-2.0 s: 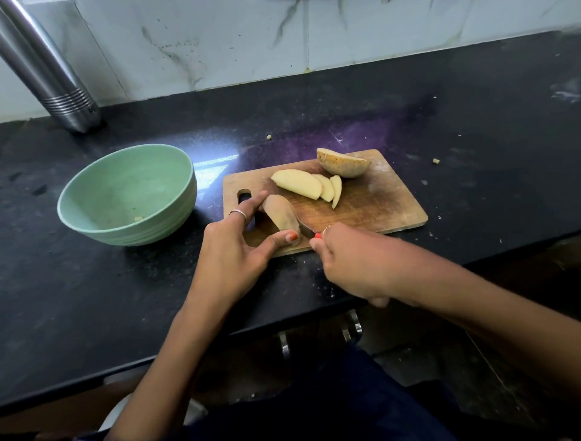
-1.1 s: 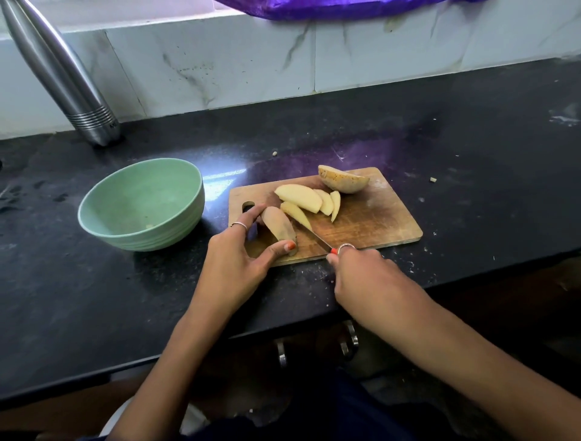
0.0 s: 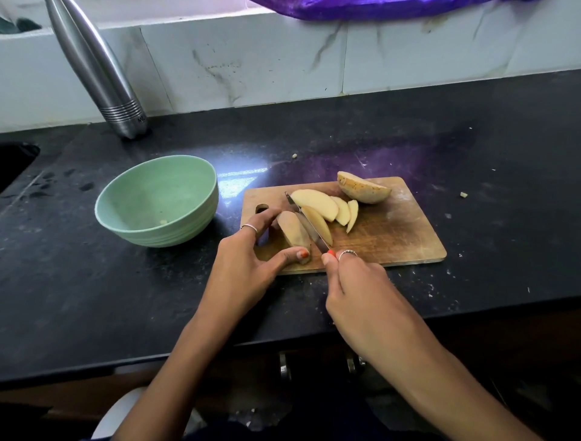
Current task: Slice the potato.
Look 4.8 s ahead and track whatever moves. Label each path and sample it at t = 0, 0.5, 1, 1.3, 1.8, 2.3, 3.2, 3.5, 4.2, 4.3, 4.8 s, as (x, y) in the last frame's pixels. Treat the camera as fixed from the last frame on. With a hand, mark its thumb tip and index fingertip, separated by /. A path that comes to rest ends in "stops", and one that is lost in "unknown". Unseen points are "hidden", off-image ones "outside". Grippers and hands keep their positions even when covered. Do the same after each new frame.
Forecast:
knife with orange handle: (320, 240) (316, 243) (314, 242) (314, 243) (315, 245) (318, 253) (325, 263) (323, 262) (318, 242) stops
right hand: (322, 249)/(329, 284) (318, 251)/(326, 286) (313, 257)/(322, 281) (315, 258)/(324, 278) (314, 260)/(314, 277) (312, 271)/(312, 270) (322, 289)/(329, 284) (340, 286)/(338, 267) (327, 247)/(327, 285) (325, 250)/(326, 279) (325, 255)/(327, 266)

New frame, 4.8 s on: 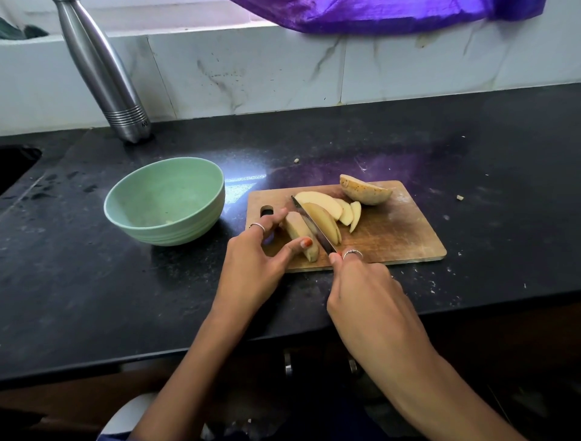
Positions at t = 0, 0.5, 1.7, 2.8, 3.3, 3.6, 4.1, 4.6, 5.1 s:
knife with orange handle: (323, 240) (320, 239) (303, 218) (326, 257) (336, 264) (346, 244) (373, 247) (376, 231) (378, 197)
left hand: (307, 242)/(288, 205) (306, 240)/(288, 205) (306, 238)/(289, 207) (307, 236)/(291, 207) (299, 236)/(293, 207) (314, 232)/(302, 203) (331, 250)/(303, 207) (332, 256)/(308, 210) (331, 250)/(300, 207)
right hand: (332, 251)/(333, 262) (328, 254)/(328, 260) (309, 260)/(314, 245) (323, 285)/(325, 270) (355, 288)/(352, 269) (357, 257)/(363, 261) (385, 258)/(402, 289) (388, 244)/(390, 277) (387, 215)/(382, 220)

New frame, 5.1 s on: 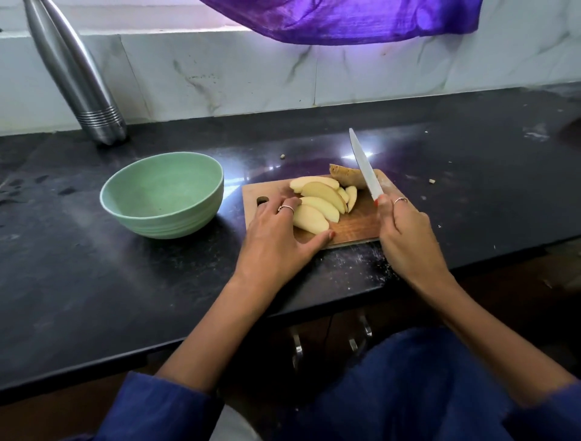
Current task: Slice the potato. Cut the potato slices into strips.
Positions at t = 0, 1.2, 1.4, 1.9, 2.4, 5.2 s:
knife with orange handle: (370, 178) (377, 171) (377, 184) (369, 232) (358, 255) (303, 251)
potato piece: (310, 219) (303, 230) (303, 230) (301, 256) (279, 272) (291, 261)
wooden cutting board: (329, 210) (329, 219) (324, 239) (328, 238) stops
left hand: (332, 230)/(297, 194) (294, 265)/(269, 245) (289, 297)/(263, 269) (333, 268)/(303, 232) (312, 270)/(270, 255) (314, 275)/(284, 244)
right hand: (381, 192)/(374, 200) (390, 181)/(402, 200) (389, 198)/(395, 213) (396, 246)/(397, 258) (380, 254)/(377, 252) (325, 313)/(293, 249)

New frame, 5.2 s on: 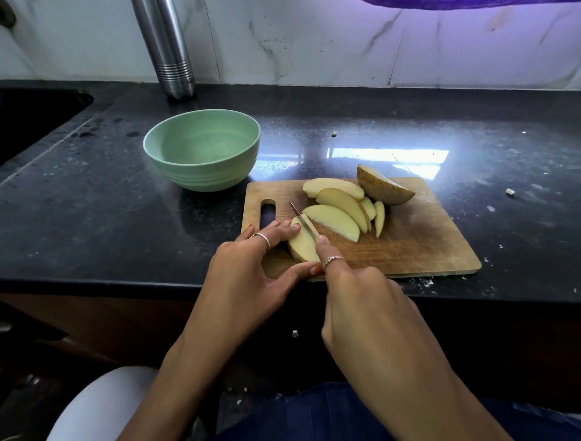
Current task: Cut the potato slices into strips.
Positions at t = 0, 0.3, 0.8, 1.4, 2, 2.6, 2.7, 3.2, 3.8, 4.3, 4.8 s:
knife with orange handle: (310, 229) (318, 245) (354, 277) (366, 266) (339, 255) (326, 245) (341, 255) (338, 277) (329, 272) (320, 252) (319, 247)
left hand: (319, 259)/(300, 220) (327, 270)/(302, 224) (320, 262)/(297, 218) (319, 268)/(299, 224) (332, 272)/(302, 224) (329, 270)/(302, 223) (317, 262)/(301, 220) stops
right hand: (318, 301)/(299, 224) (329, 305)/(309, 234) (377, 329)/(354, 285) (407, 302)/(374, 234) (351, 269)/(332, 238) (343, 263)/(318, 223) (354, 267)/(341, 228) (357, 291)/(352, 288) (341, 290)/(338, 300) (327, 281)/(329, 267) (332, 304)/(330, 265)

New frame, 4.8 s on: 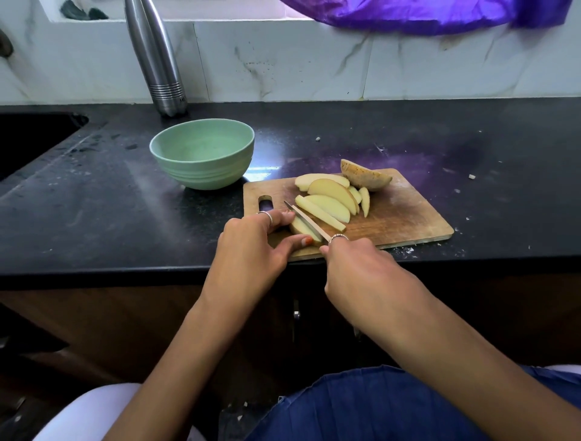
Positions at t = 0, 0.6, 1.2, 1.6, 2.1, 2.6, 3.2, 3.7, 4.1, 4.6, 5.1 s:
knife with orange handle: (313, 226) (315, 226) (328, 241) (334, 230) (320, 228) (327, 220) (318, 238) (314, 237) (297, 223) (319, 245) (343, 222)
right hand: (329, 273)/(324, 244) (326, 260)/(332, 261) (339, 255)/(338, 243) (345, 250)/(366, 266) (329, 253)/(335, 256) (337, 238)/(342, 256) (318, 263)/(328, 272) (316, 250)/(329, 280) (314, 263)/(309, 243) (330, 271)/(333, 250) (358, 226)/(364, 235)

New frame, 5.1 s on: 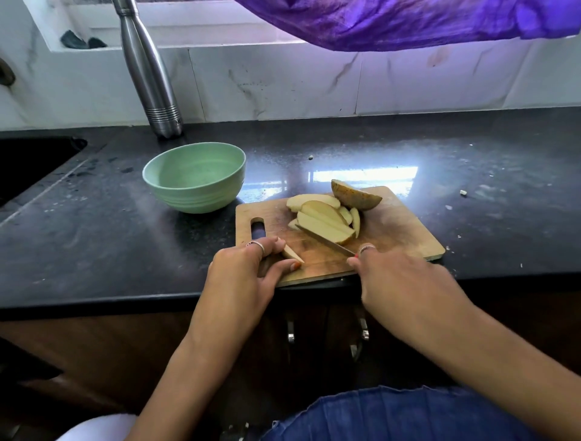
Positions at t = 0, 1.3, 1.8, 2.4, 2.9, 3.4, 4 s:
knife with orange handle: (333, 245) (326, 242) (304, 235) (309, 238) (300, 240) (307, 237) (296, 237)
potato piece: (291, 254) (307, 249) (305, 249) (304, 250) (302, 251) stops
left hand: (298, 261)/(285, 243) (308, 253)/(307, 245) (305, 251)/(301, 248) (303, 255)/(299, 241) (301, 254)/(298, 249) (301, 257)/(298, 247) (298, 256)/(296, 251)
right hand: (347, 250)/(355, 257) (348, 291)/(330, 239) (346, 297)/(321, 247) (341, 286)/(313, 234) (331, 280)/(311, 216) (338, 293)/(313, 242) (323, 268)/(303, 207)

